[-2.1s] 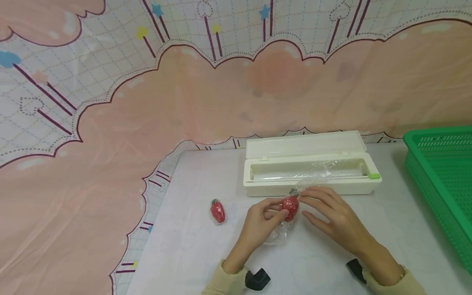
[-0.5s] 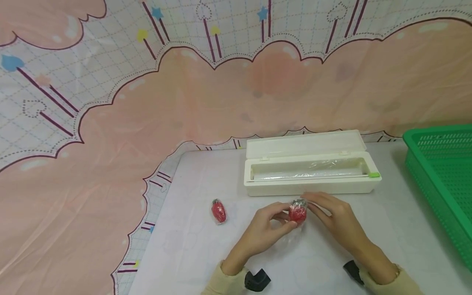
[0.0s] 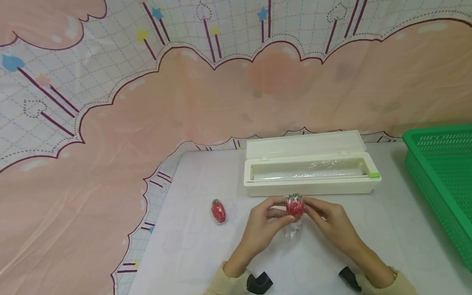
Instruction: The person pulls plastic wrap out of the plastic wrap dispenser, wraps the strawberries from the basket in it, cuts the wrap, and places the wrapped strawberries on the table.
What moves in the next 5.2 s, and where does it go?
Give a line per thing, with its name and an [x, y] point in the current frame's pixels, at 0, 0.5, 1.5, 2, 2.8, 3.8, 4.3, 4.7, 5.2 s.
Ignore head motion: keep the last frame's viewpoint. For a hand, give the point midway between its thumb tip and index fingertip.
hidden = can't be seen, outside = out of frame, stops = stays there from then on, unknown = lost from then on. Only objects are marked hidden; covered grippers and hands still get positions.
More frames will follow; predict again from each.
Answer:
red toy strawberry in plastic wrap: [295, 206] [294, 205] [289, 202] [288, 205] [283, 206] [281, 209] [279, 207] [279, 207] [290, 216]
left hand: [288, 210] [284, 204] [284, 204] [281, 200] [277, 202] [279, 208] [275, 203] [279, 203] [287, 211]
right hand: [296, 204] [295, 204] [286, 210] [287, 211] [285, 211] [290, 208] stops

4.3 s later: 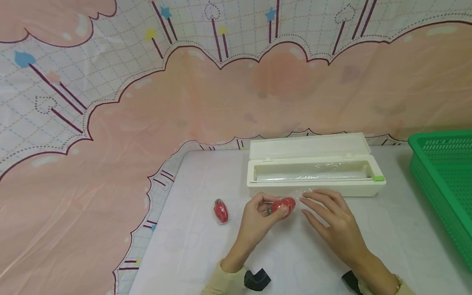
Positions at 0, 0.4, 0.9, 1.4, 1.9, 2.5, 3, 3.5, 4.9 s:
red toy strawberry in plastic wrap: [282, 207] [283, 208] [294, 217] [296, 215] [298, 214] [297, 212] [298, 210] [296, 212] [293, 206]
left hand: [279, 203] [283, 203] [291, 212] [291, 211] [293, 211] [291, 211] [293, 210] [291, 212] [280, 200]

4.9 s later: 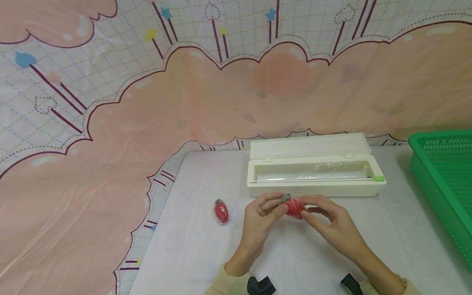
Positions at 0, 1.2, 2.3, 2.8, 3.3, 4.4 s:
red toy strawberry in plastic wrap: [294, 206] [298, 207] [292, 209] [281, 209] [255, 213] [246, 214]
left hand: [280, 200] [290, 206] [286, 209] [273, 208] [249, 213] [237, 211]
right hand: [293, 206] [296, 209] [292, 208] [293, 208] [305, 214] [320, 217]

